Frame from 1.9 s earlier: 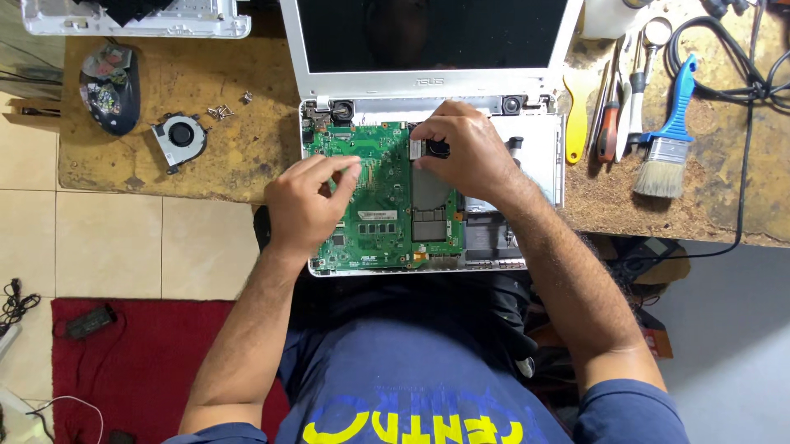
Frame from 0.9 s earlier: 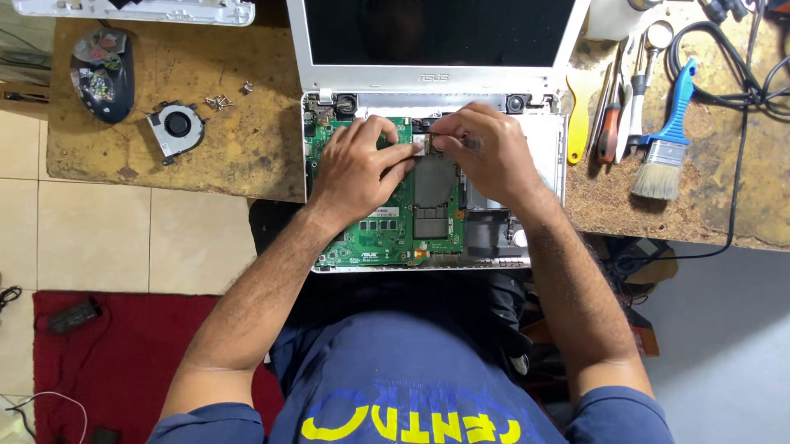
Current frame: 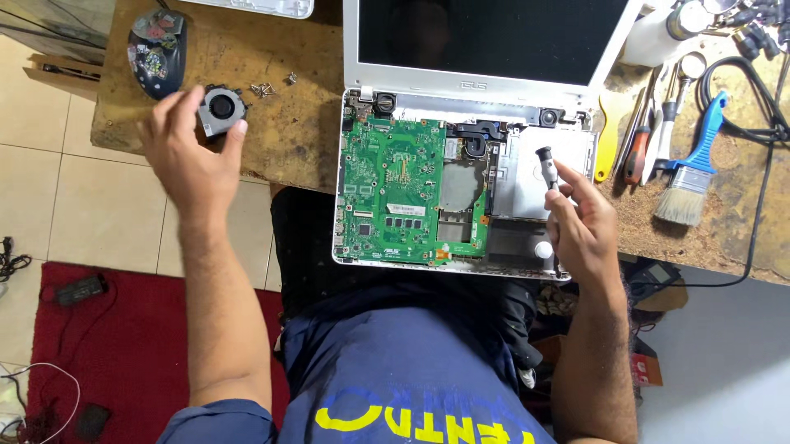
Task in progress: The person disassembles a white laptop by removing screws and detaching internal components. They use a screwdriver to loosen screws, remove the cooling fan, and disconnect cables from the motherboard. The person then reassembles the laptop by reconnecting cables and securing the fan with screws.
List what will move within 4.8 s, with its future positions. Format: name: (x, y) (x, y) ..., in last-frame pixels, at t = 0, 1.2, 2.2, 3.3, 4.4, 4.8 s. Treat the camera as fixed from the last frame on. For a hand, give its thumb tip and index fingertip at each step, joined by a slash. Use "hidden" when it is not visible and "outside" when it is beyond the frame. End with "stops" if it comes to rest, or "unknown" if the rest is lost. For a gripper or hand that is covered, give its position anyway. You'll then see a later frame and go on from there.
silver and black laptop cooling fan: (221, 110) (464, 188) stops
grey and black precision screwdriver: (551, 180) (533, 191) (500, 192) (490, 198) (575, 194) (565, 185)
left hand: (241, 123)/(207, 92) (468, 214)/(458, 171) (461, 205)/(450, 174) (458, 205)/(460, 199) (479, 246)/(479, 196) (426, 207)/(425, 186)
right hand: (553, 192)/(553, 162) (525, 207)/(534, 179) (494, 206)/(502, 178) (480, 208)/(482, 176) (561, 196)/(570, 173) (564, 183)/(546, 165)

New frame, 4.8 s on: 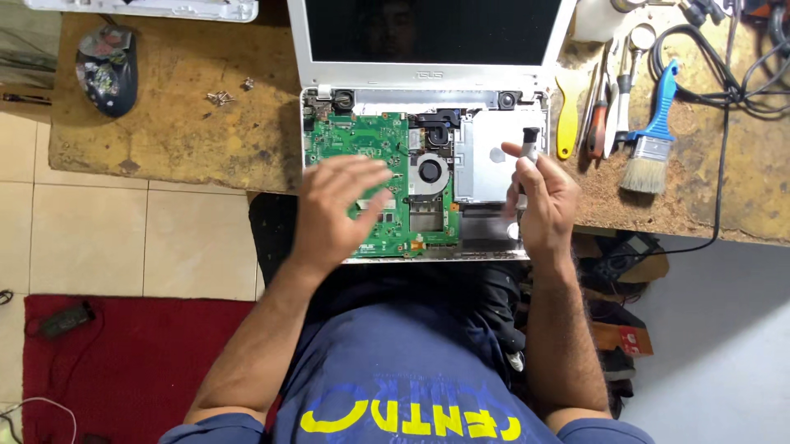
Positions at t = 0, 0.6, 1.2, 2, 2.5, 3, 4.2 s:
grey and black precision screwdriver: (527, 163) (505, 165) (505, 168) (488, 179) (478, 180) (486, 172) (435, 133)
left hand: (394, 198)/(392, 177) (220, 130)/(217, 120) (200, 118)/(201, 114) (408, 200)/(412, 196) (409, 201)/(409, 198) (412, 193)/(415, 188) (393, 171)/(411, 143)
right hand: (525, 160)/(508, 145) (520, 145)/(547, 118) (523, 150)/(545, 121) (485, 180)/(543, 144) (467, 182)/(524, 147) (480, 175)/(539, 141) (434, 136)/(434, 103)

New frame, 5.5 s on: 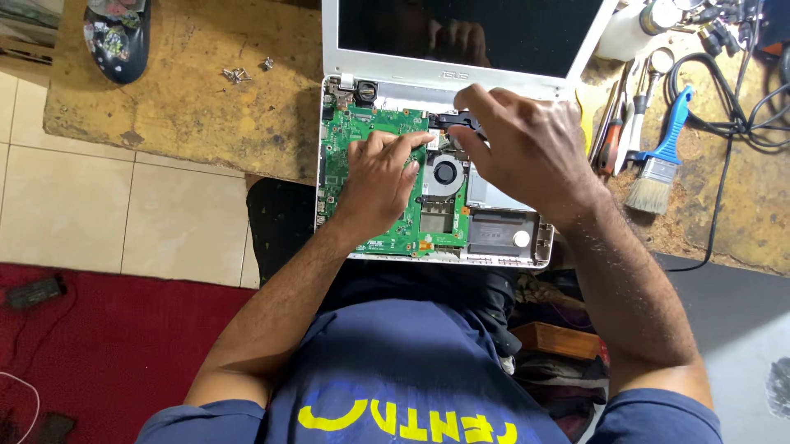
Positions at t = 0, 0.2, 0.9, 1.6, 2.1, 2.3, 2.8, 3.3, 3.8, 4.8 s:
grey and black precision screwdriver: (459, 133) (460, 130) (474, 129) (512, 145) (516, 192) (512, 196) (507, 207) (456, 187) hidden hidden
left hand: (413, 166)/(432, 138) (414, 166)/(433, 137) (353, 130)/(359, 121) (306, 123)/(310, 132) (429, 206)/(428, 200) (429, 207)/(427, 203) (428, 200)/(427, 206) (413, 206)/(424, 198) (409, 208)/(422, 197) (449, 208)/(436, 189)
right hand: (458, 129)/(462, 101) (461, 129)/(460, 100) (462, 131)/(470, 78) (489, 147)/(541, 108) (504, 188)/(563, 164) (496, 195)/(555, 169) (497, 203)/(553, 192) (446, 193)/(450, 172) (432, 200)/(430, 191) (440, 198)/(442, 184)

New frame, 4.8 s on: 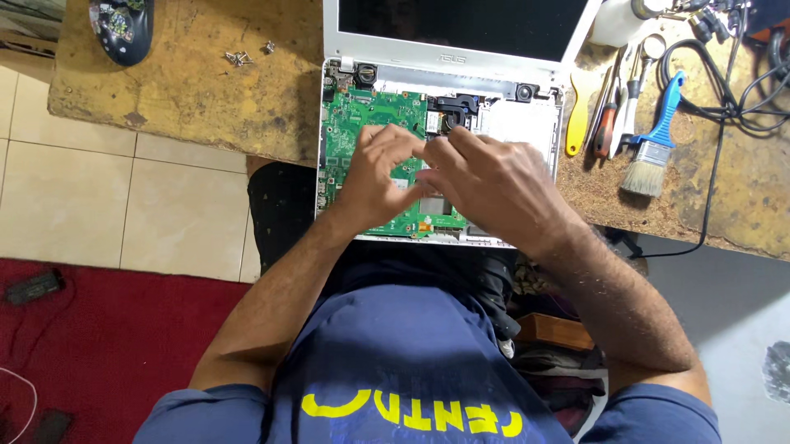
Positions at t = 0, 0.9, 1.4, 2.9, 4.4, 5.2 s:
grey and black precision screwdriver: hidden hidden hidden (441, 168) (515, 192) (514, 166)
left hand: (444, 185)/(431, 169) (430, 183)/(437, 128) (277, 102)/(272, 94) (264, 59)/(263, 56) (434, 199)/(428, 197) (440, 222)/(434, 172)
right hand: (435, 173)/(436, 160) (430, 176)/(422, 152) (431, 172)/(425, 161) (443, 178)/(425, 155) (494, 196)/(546, 169) (490, 166)/(527, 135)

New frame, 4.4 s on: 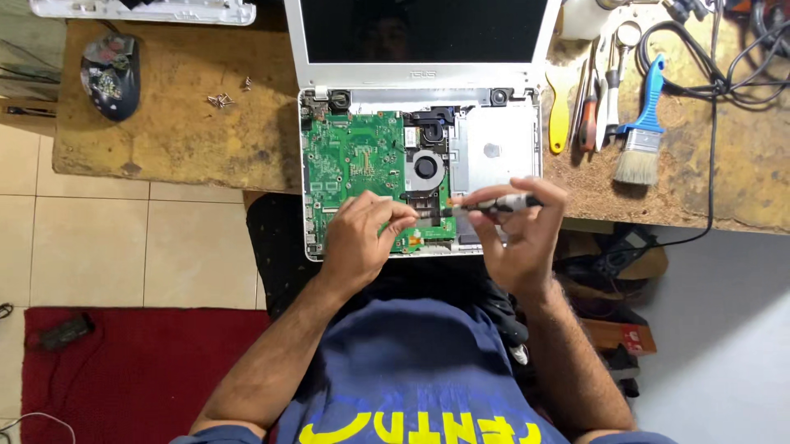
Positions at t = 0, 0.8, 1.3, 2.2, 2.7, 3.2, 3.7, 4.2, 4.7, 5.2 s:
grey and black precision screwdriver: (488, 207) (484, 181) (474, 143) (458, 151) (464, 146) (467, 147) (470, 145) (472, 147) (472, 147) (476, 115)
left hand: (416, 221)/(412, 218) (423, 243)/(413, 194) (411, 191)/(437, 140) (401, 187)/(415, 155) (288, 152)/(286, 135) (302, 150)/(308, 144) stops
right hand: (468, 213)/(514, 181) (462, 184)/(490, 152) (462, 147)/(481, 108) (452, 145)/(459, 133) (451, 139)/(459, 128) (452, 145)/(460, 124) (457, 146)/(457, 121) (460, 147)/(463, 122) (458, 147)/(466, 120) (464, 128)/(484, 78)

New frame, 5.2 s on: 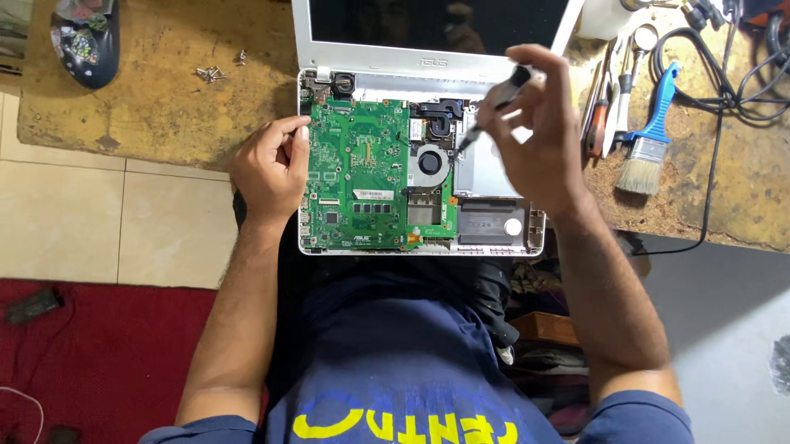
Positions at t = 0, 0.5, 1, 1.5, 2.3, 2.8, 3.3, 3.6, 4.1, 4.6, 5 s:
grey and black precision screwdriver: (494, 106) (449, 108) (447, 110) (446, 107) (453, 93) (452, 91) (467, 87) (530, 159) (467, 190) (474, 203) (514, 173)
left hand: (300, 128)/(306, 121) (299, 128)/(306, 122) (300, 127)/(306, 121) (296, 128)/(303, 122) (298, 131)/(306, 124) (300, 130)/(308, 122) (298, 134)/(305, 125) (302, 131)/(309, 125) (420, 191)/(429, 168) (421, 198)/(424, 184) (241, 110)/(238, 98)
right hand: (478, 118)/(508, 66) (426, 117)/(429, 118) (439, 119)/(453, 125) (443, 116)/(465, 120) (440, 116)/(449, 122) (431, 126)/(434, 120) (435, 110)/(436, 110) (545, 98)/(513, 95) (510, 179)/(476, 179) (485, 211)/(468, 196) (522, 179)/(519, 166)

